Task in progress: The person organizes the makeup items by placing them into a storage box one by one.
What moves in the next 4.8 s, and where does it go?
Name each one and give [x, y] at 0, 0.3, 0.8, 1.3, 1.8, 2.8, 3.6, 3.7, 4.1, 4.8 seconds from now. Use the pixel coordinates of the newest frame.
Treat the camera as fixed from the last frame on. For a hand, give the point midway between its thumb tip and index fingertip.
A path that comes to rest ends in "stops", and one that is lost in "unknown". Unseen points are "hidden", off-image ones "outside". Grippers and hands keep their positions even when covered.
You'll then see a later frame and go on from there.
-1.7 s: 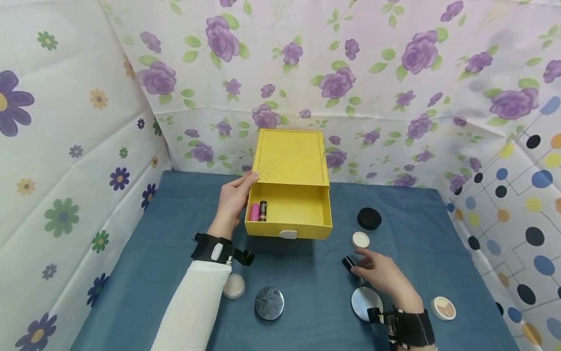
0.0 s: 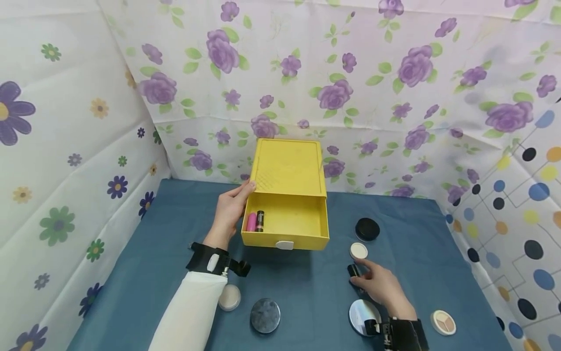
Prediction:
black lipstick tube: [356, 276] [356, 276] [357, 276] [357, 276] [360, 276] [357, 253] [345, 218] [342, 214] [320, 211] [298, 214]
right hand: [349, 267] [349, 266] [348, 264] [349, 264] [353, 262] [352, 240] [345, 207] [341, 203] [320, 198] [291, 203]

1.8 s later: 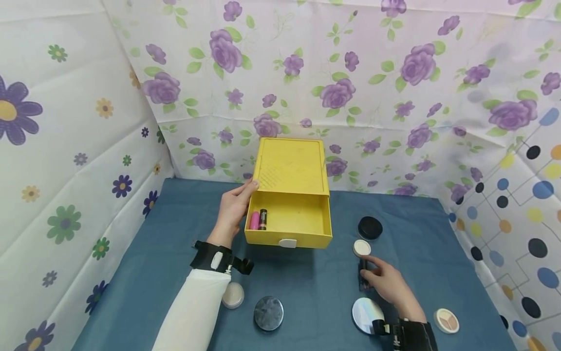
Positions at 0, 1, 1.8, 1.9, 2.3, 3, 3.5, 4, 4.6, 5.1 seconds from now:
black lipstick tube: [363, 275] [360, 252] [348, 216] [345, 213] [323, 209] [301, 212] [283, 213] [276, 218] [273, 220] [271, 220]
right hand: [356, 261] [355, 239] [347, 205] [344, 202] [323, 197] [294, 201] [275, 204] [268, 212] stops

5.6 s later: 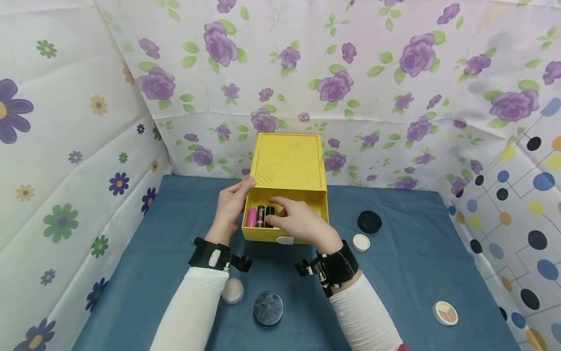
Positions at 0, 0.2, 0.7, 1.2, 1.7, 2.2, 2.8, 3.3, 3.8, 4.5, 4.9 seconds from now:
left hand: [251, 178] [252, 178] [252, 177] [252, 177] [252, 177] [251, 177] [251, 177] [253, 176] [230, 188] [199, 279] [202, 299]
right hand: [264, 208] [264, 208] [268, 202] [294, 188] [317, 175] [320, 176] [313, 182] [317, 180] stops

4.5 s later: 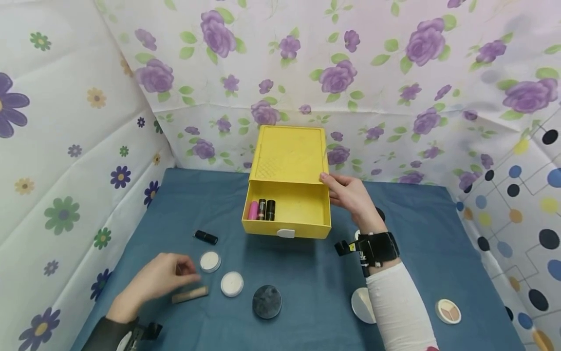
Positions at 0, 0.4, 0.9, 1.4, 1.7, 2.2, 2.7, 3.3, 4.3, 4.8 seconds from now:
beige makeup tube: [190, 294] [193, 294] [193, 295] [194, 294] [196, 290] [202, 280] [210, 264] [219, 225] [278, 201] [288, 200]
left hand: [198, 273] [202, 292] [200, 294] [199, 293] [200, 289] [206, 278] [216, 256] [223, 210] [281, 190] [290, 199]

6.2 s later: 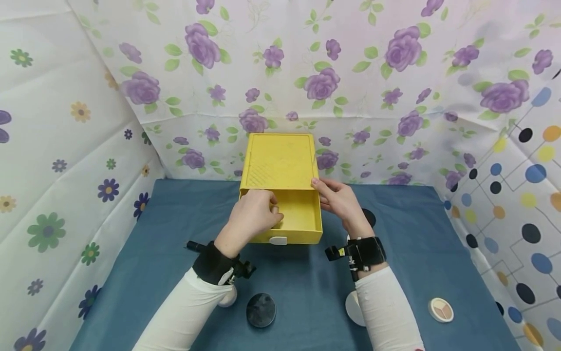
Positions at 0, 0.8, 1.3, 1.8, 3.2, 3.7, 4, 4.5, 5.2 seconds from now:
left hand: [276, 211] [278, 195] [266, 191] [231, 192] [206, 236] [206, 240] [202, 246] stops

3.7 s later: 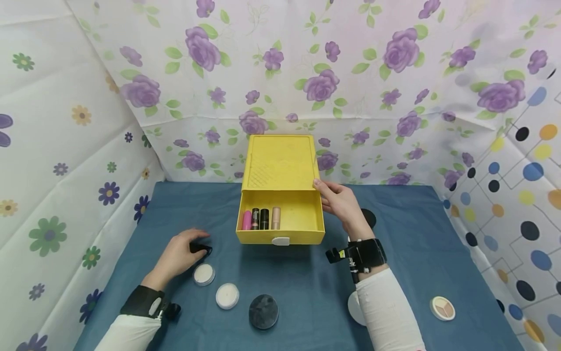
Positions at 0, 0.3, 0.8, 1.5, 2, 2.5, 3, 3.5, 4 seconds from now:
black lipstick tube: [201, 249] [200, 249] [200, 251] [202, 251] [201, 250] [197, 248] [200, 238] [208, 220] [216, 210]
left hand: [207, 241] [203, 248] [203, 249] [203, 249] [202, 248] [197, 243] [201, 233] [208, 213] [213, 199]

